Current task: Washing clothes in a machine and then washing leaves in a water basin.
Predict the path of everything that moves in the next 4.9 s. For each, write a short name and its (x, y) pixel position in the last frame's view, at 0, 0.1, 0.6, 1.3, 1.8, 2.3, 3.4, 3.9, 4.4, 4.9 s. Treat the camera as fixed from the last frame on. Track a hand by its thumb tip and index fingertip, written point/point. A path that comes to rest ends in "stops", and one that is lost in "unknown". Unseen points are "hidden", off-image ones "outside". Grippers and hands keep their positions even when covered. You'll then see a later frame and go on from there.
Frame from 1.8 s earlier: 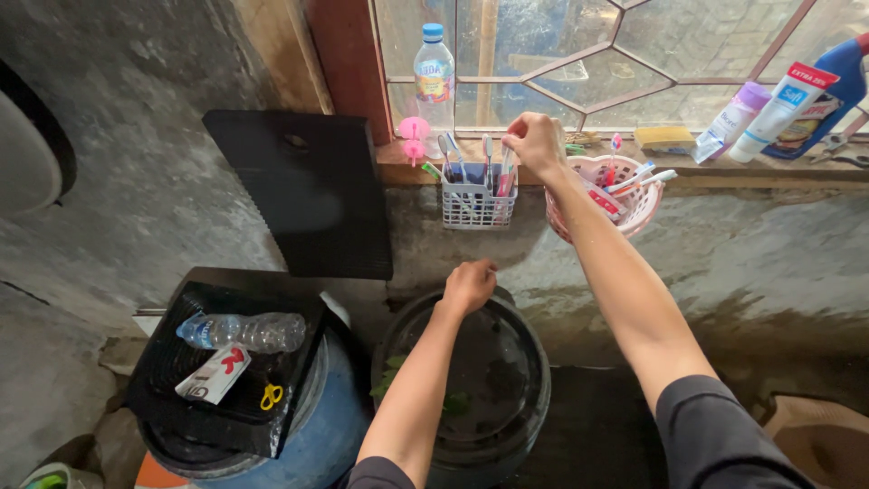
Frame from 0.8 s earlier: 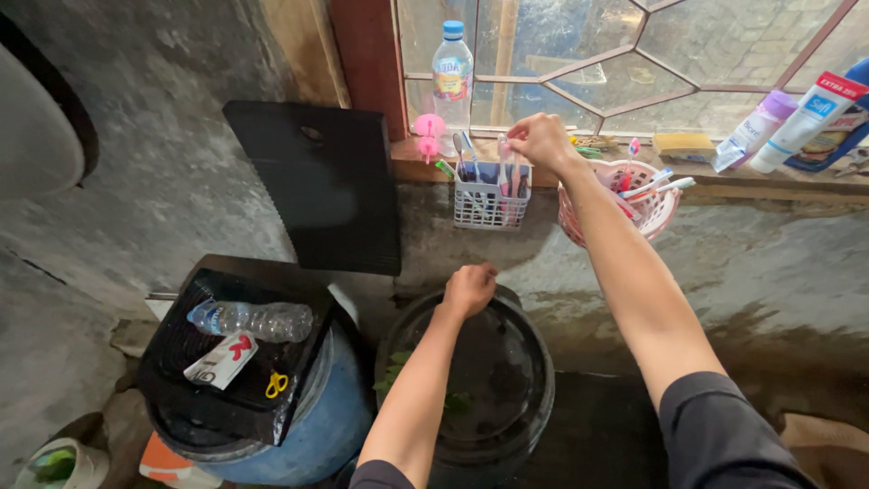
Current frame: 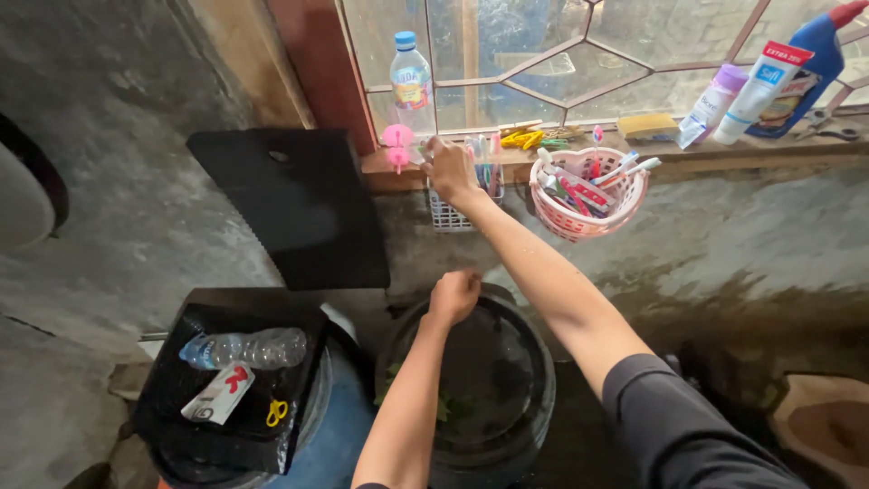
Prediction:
green toothbrush: (430, 173) (435, 176) (440, 201) hidden hidden hidden hidden hidden hidden hidden
red and white toothbrush: (562, 177) (562, 177) (562, 177) (528, 157) (551, 144) (560, 132) (552, 108) (443, 82) (464, 103) (468, 113)
bunch of white, blue and orange toothbrushes: (619, 171) (619, 171) (619, 171) (619, 171) (589, 160) (581, 151) (571, 145) (501, 93) (480, 118) (479, 112)
left hand: (476, 280)/(479, 275) (475, 282)/(478, 278) (478, 267)/(480, 261) (543, 188)/(531, 169) (558, 157)/(552, 158) (563, 148)/(557, 140) (544, 94)/(543, 103) (444, 82)/(442, 86) (469, 117)/(463, 114) (475, 126)/(466, 115)
right hand: (422, 165)/(427, 147) (429, 159)/(435, 139) (548, 151)/(555, 147) (526, 154)/(533, 139) (594, 164)/(615, 149) (579, 149)/(590, 144) (570, 124)/(579, 133) (512, 66)/(518, 82) (479, 106)/(493, 113) (471, 122)/(474, 97)

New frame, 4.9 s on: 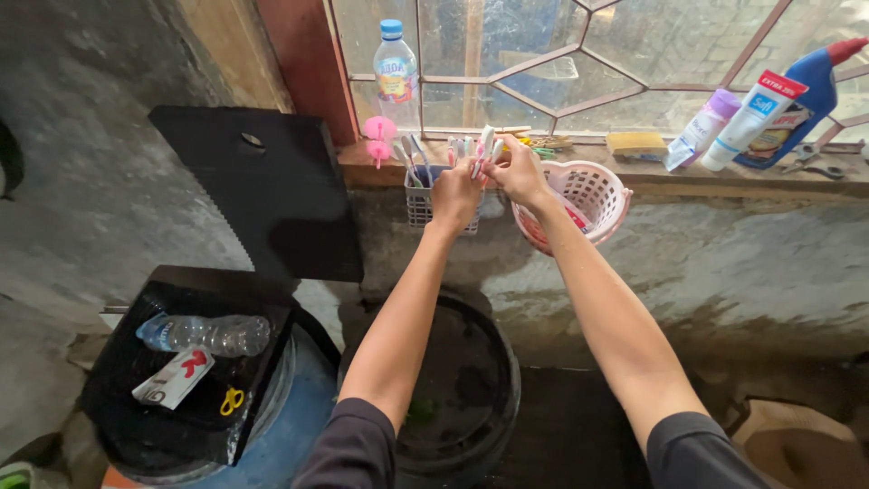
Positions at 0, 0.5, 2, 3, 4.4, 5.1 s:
red and white toothbrush: (479, 160) (475, 164) (475, 174) (475, 179) (496, 165) (496, 165)
bunch of white, blue and orange toothbrushes: (492, 160) (488, 164) (492, 185) (505, 180) stops
left hand: (486, 171)/(477, 157) (478, 182)/(472, 156) (499, 194)/(475, 151) (485, 180)/(472, 161) (446, 198)/(445, 187) (449, 203)/(450, 193)
right hand: (482, 166)/(488, 139) (480, 178)/(481, 156) (503, 139)/(490, 139) (566, 191)/(556, 185) (457, 174)/(466, 174) (467, 181)/(472, 180)

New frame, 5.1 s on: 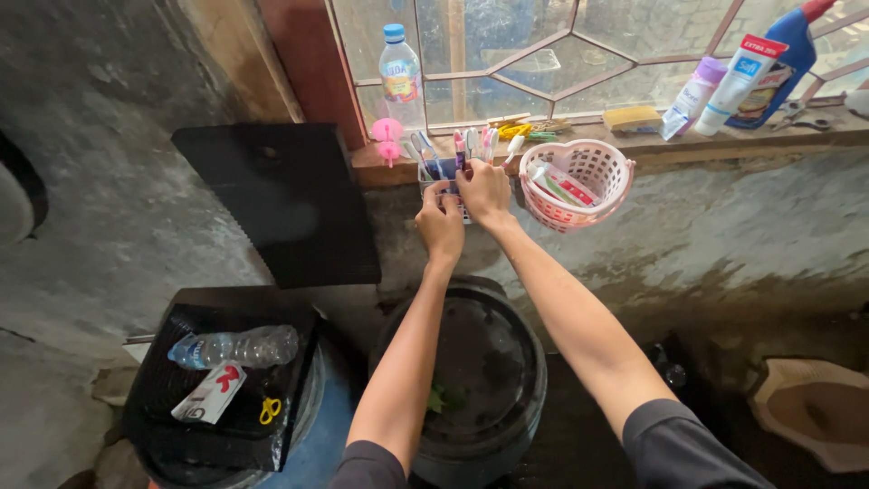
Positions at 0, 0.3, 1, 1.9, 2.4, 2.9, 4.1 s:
left hand: (446, 193)/(445, 183) (452, 199)/(451, 188) (544, 387)/(539, 391) (584, 432)/(593, 424) (586, 425)/(592, 422) (643, 488)/(648, 484) outside
right hand: (461, 169)/(465, 168) (470, 179)/(474, 175) (541, 441)/(541, 436) outside/(570, 484) (569, 484)/(574, 475) outside outside

